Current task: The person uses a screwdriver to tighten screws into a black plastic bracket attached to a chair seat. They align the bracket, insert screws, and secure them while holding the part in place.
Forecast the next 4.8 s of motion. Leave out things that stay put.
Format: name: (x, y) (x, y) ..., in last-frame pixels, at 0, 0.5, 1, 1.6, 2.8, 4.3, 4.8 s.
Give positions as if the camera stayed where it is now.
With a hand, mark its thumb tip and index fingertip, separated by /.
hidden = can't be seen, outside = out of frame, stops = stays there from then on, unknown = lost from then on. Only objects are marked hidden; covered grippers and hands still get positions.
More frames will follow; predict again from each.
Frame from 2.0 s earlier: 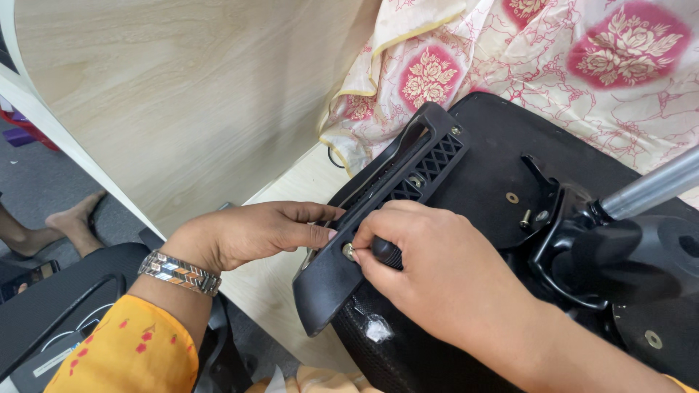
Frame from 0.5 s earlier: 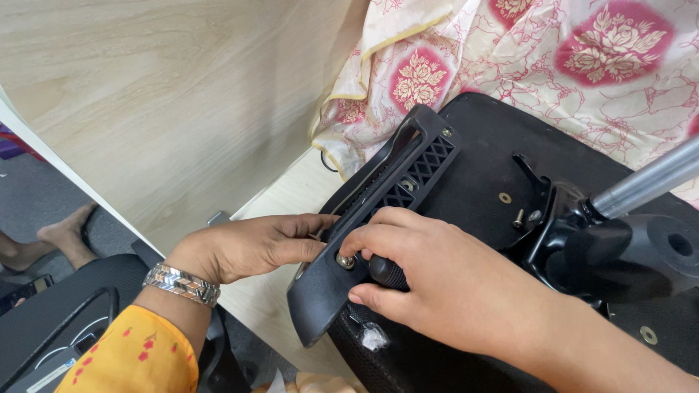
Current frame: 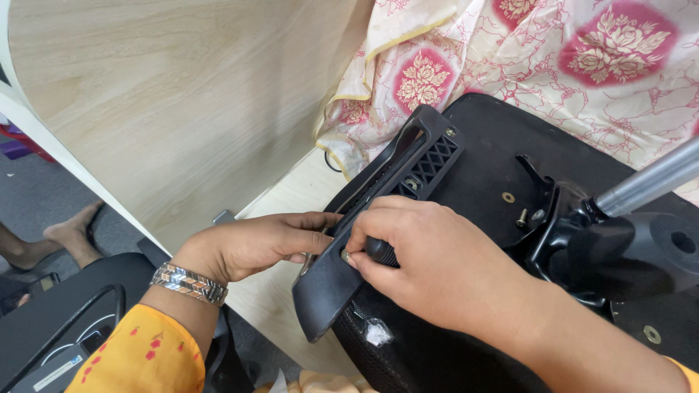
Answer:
black-handled screwdriver: (381, 251) (383, 260) (382, 261) (378, 266) (382, 258) (375, 264) (379, 251)
left hand: (335, 244)/(354, 233) (329, 234)/(349, 232) (344, 221)/(342, 256) (341, 221)/(348, 247) (331, 239)/(356, 236) (331, 242)/(342, 228) (332, 242)/(344, 230)
right hand: (357, 264)/(364, 255) (355, 266)/(358, 252) (360, 268)/(357, 255) (352, 270)/(355, 256) (357, 266)/(353, 253) (349, 267)/(361, 257) (343, 265)/(368, 248)

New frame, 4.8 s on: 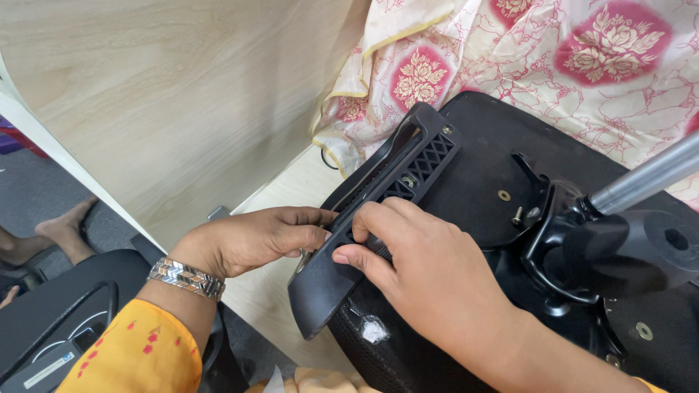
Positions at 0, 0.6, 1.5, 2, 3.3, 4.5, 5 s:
black-handled screwdriver: (377, 247) (410, 252) (452, 258) (448, 259) (487, 120) (497, 133) (501, 134)
brass-coloured screw: hidden hidden hidden (347, 258) (354, 239) (351, 245) (351, 246)
left hand: (330, 237)/(342, 226) (328, 230)/(345, 223) (378, 261)/(324, 248) (364, 251)/(335, 252) (348, 256)/(346, 246) (356, 253)/(350, 243) (348, 253)/(352, 245)
right hand: (341, 260)/(366, 244) (351, 299)/(344, 257) (411, 257)/(438, 254) (409, 255)/(438, 253) (521, 72)/(561, 16) (520, 104)/(597, 15) (519, 110)/(599, 17)

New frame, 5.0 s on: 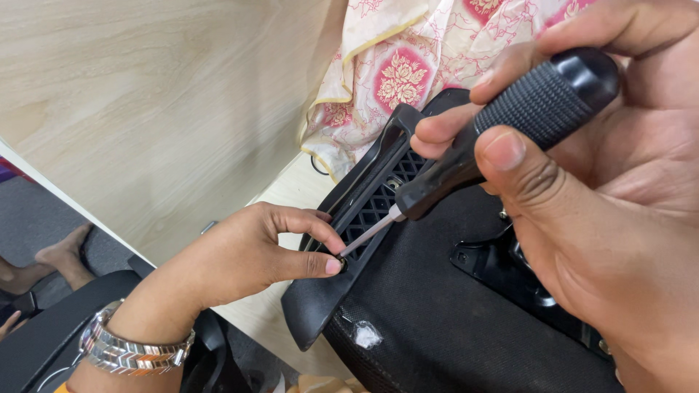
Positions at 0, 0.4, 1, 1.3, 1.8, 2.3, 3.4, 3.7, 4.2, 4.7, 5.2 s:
black-handled screwdriver: (472, 156) (484, 153) (478, 161) (479, 161) (479, 161) (455, 155) (461, 153) (461, 173) (469, 187) (476, 175) (470, 160)
left hand: (337, 268)/(341, 259) (331, 267)/(338, 257) (342, 271)/(343, 261) (339, 268)/(347, 255) (335, 269)/(342, 257) (340, 271)/(344, 261) (344, 267)/(340, 225) (339, 273)/(341, 227) (332, 263)/(343, 228) (336, 263)/(336, 223) (333, 268)/(337, 225)
right hand: (486, 135)/(557, 40) (518, 131)/(579, 47) (497, 139)/(566, 54) (490, 152)/(561, 72) (481, 153)/(558, 68) (472, 154)/(508, 21) (494, 140)/(520, 41) (504, 165)/(534, 60) (482, 209)/(518, 98) (463, 193)/(522, 75) (488, 171)/(522, 39)

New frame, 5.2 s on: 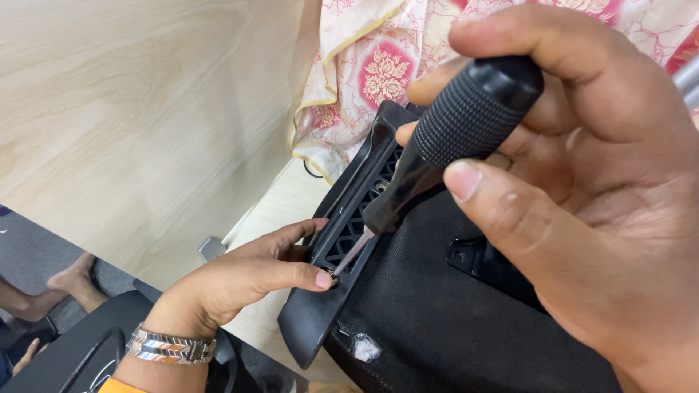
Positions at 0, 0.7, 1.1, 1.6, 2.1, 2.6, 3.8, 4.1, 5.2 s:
black-handled screwdriver: (428, 162) (460, 190) (465, 208) (472, 198) (483, 229) (464, 198) (458, 180) (452, 184) (480, 202)
left hand: (325, 276)/(331, 230) (325, 268)/(341, 235) (323, 271)/(327, 236) (333, 247)/(337, 237) (365, 230)/(351, 240) (366, 232)/(359, 242) (336, 289)/(346, 238) (328, 281)/(344, 239) (325, 270)/(331, 237)
right hand: (447, 172)/(464, 30) (491, 186)/(521, 111) (525, 205)/(553, 154) (529, 166)/(535, 130) (573, 252)/(557, 233) (535, 182)/(518, 159) (502, 135)/(531, 67) (456, 176)/(505, 69) (462, 209)/(553, 143)

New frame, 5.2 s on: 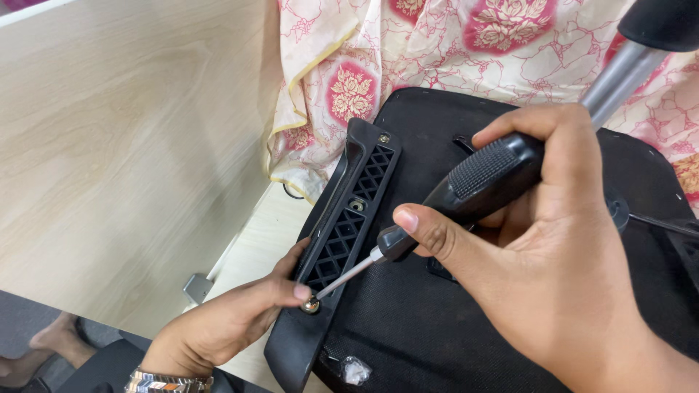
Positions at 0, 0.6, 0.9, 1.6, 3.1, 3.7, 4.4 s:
black-handled screwdriver: (433, 210) (417, 205) (420, 202) (417, 209) (423, 201) (413, 205) (401, 207)
right hand: (417, 218)/(488, 146) (396, 232)/(471, 130) (392, 232)/(472, 106) (414, 211)/(476, 132) (402, 239)/(457, 131) (388, 240)/(451, 135) (391, 234)/(424, 123)

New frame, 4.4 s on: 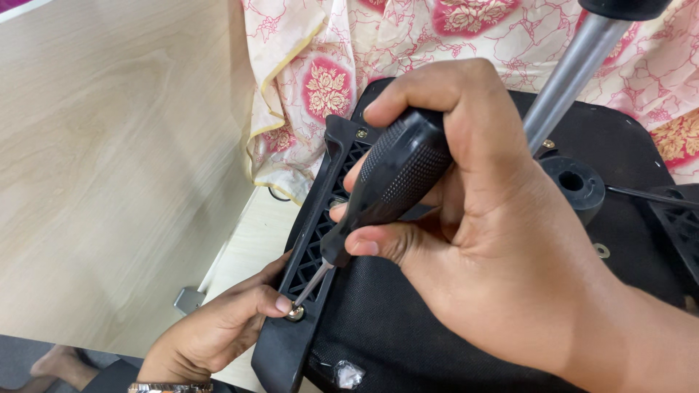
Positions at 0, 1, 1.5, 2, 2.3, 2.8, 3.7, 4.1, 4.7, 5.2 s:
black-handled screwdriver: (369, 205) (379, 197) (387, 197) (388, 207) (361, 195) (373, 184) (371, 194) (386, 200) (391, 191) (391, 185)
brass-coloured screw: (295, 312) (300, 314) (309, 316) (303, 317) (304, 315) (307, 314) (302, 314) (303, 314) (304, 310) (309, 302)
left hand: (285, 302)/(311, 259) (296, 293)/(320, 264) (300, 297)/(314, 267) (303, 301)/(318, 264) (312, 317)/(326, 263) (310, 316)/(324, 265) (307, 312)/(324, 262) (306, 313)/(327, 262) (307, 310)/(318, 268) (313, 301)/(285, 317)
right hand: (363, 233)/(383, 118) (378, 212)/(399, 99) (373, 209)/(411, 106) (377, 223)/(426, 118) (359, 214)/(369, 107) (357, 193)/(399, 96) (366, 208)/(393, 103) (371, 206)/(429, 119) (401, 190)/(416, 108) (401, 175)/(418, 94)

